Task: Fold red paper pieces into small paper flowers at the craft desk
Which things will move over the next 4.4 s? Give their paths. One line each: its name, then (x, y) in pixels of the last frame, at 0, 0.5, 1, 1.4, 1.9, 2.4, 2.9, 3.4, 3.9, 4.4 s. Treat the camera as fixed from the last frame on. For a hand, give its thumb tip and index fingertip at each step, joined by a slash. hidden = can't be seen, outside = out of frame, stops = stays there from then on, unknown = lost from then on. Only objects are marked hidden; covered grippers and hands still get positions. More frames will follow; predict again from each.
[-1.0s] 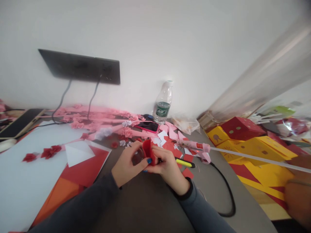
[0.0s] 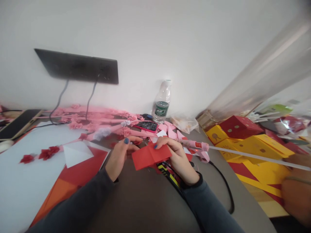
red origami paper square: (151, 155) (147, 152) (145, 159) (144, 163) (145, 165) (146, 168) (147, 167) (146, 167) (148, 161) (150, 157)
left hand: (133, 140)/(143, 143) (146, 149)/(143, 151) (150, 154)/(151, 151) (145, 149)/(150, 150) (145, 150)/(149, 155) (141, 147)/(138, 161) (154, 163)/(150, 165) (152, 164)/(150, 163) (155, 172)/(150, 166) (158, 173)/(156, 162)
right hand: (160, 144)/(157, 151) (155, 144)/(153, 149) (150, 147)/(153, 155) (149, 148)/(152, 157) (151, 147)/(152, 158) (150, 149)/(153, 159) (153, 148)/(158, 158) (152, 148)/(158, 158) (156, 144)/(159, 155) (156, 143)/(157, 154)

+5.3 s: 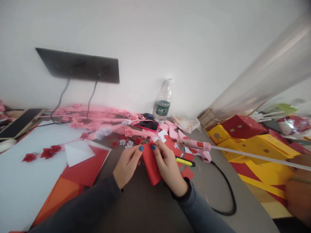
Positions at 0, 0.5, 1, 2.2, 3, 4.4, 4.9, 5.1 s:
red origami paper square: (152, 164) (153, 164) (157, 160) (156, 161) (152, 167) (144, 150) (143, 147) (144, 147)
left hand: (146, 148)/(141, 161) (152, 156)/(143, 171) (154, 177)/(144, 184) (136, 143)/(131, 158) (137, 146)/(130, 158) (140, 149)/(144, 151) (134, 143)/(136, 146) (135, 143)/(137, 146)
right hand: (154, 146)/(155, 154) (155, 144)/(157, 154) (159, 140)/(162, 151) (159, 142)/(161, 152) (154, 146)/(157, 157) (152, 148)/(150, 149) (164, 144)/(163, 143) (164, 141)/(164, 137)

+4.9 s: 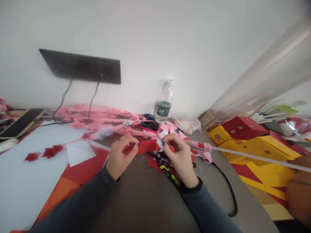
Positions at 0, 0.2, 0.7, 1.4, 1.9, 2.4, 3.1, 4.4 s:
red origami paper square: (144, 147) (145, 147) (147, 153) (148, 153) (151, 155) (151, 145) (150, 155) (147, 152)
left hand: (135, 143)/(138, 147) (136, 143)/(138, 146) (138, 150)/(140, 154) (139, 145)/(142, 148) (147, 157)/(150, 144) (142, 143)/(145, 143) (142, 144)/(143, 146) (140, 149)/(144, 150)
right hand: (165, 144)/(164, 144) (165, 141)/(165, 137) (158, 146)/(156, 151) (156, 144)/(153, 145) (152, 149)/(150, 150) (157, 142)/(155, 138) (159, 146)/(152, 152) (155, 148)/(153, 151)

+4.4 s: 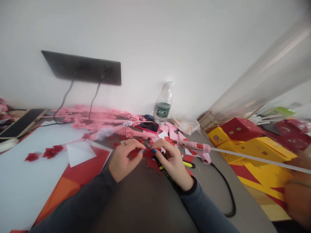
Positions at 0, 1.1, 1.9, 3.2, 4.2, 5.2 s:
red origami paper square: (147, 153) (149, 145) (149, 146) (148, 152) (148, 151) (156, 152)
left hand: (140, 149)/(144, 150) (144, 151)/(146, 140) (134, 140)/(136, 140) (140, 150)/(144, 153) (136, 148)/(141, 150) (142, 151)/(146, 145)
right hand: (155, 148)/(152, 152) (156, 148)/(155, 138) (163, 139)/(164, 139) (155, 149)/(152, 148) (164, 144)/(161, 148) (167, 137)/(165, 142)

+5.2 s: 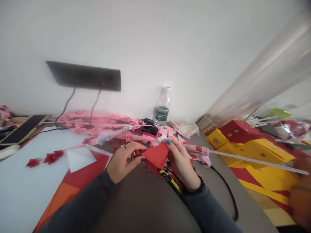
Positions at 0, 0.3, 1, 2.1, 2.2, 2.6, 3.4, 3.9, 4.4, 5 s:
red origami paper square: (155, 155) (152, 149) (151, 145) (150, 148) (149, 151) (149, 149) (148, 150) (147, 147) stops
left hand: (142, 155)/(145, 149) (136, 149)/(138, 148) (137, 142)/(135, 141) (142, 156)/(147, 157) (144, 159)/(150, 160) (143, 165)/(152, 150) (141, 154)/(142, 139) (147, 153)/(145, 146) (146, 153)/(143, 147) (145, 154)/(143, 146)
right hand: (166, 140)/(165, 146) (157, 148)/(156, 147) (170, 145)/(166, 135) (157, 149)/(159, 149) (157, 149)/(157, 150) (157, 150)/(158, 150) (152, 153)/(154, 154) (150, 151)/(151, 153) (149, 151)/(149, 155) (149, 152)/(149, 154)

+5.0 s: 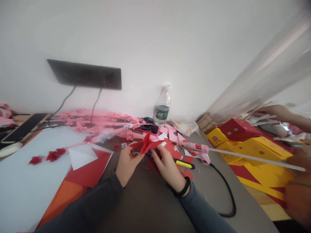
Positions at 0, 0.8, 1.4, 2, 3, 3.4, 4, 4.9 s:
red origami paper square: (147, 144) (147, 145) (151, 151) (151, 155) (152, 163) (145, 148) (144, 151) (140, 150)
left hand: (146, 152)/(143, 144) (148, 149)/(147, 149) (152, 154)/(149, 162) (154, 158)/(153, 167) (153, 164)/(152, 173) (148, 151)/(147, 157) (149, 156)/(151, 154) (146, 148)/(147, 153)
right hand: (150, 150)/(149, 152) (152, 149)/(153, 151) (152, 148)/(155, 155) (151, 151)/(152, 155) (158, 144)/(154, 152) (153, 147)/(156, 150) (153, 147)/(156, 149) (154, 155)/(143, 154)

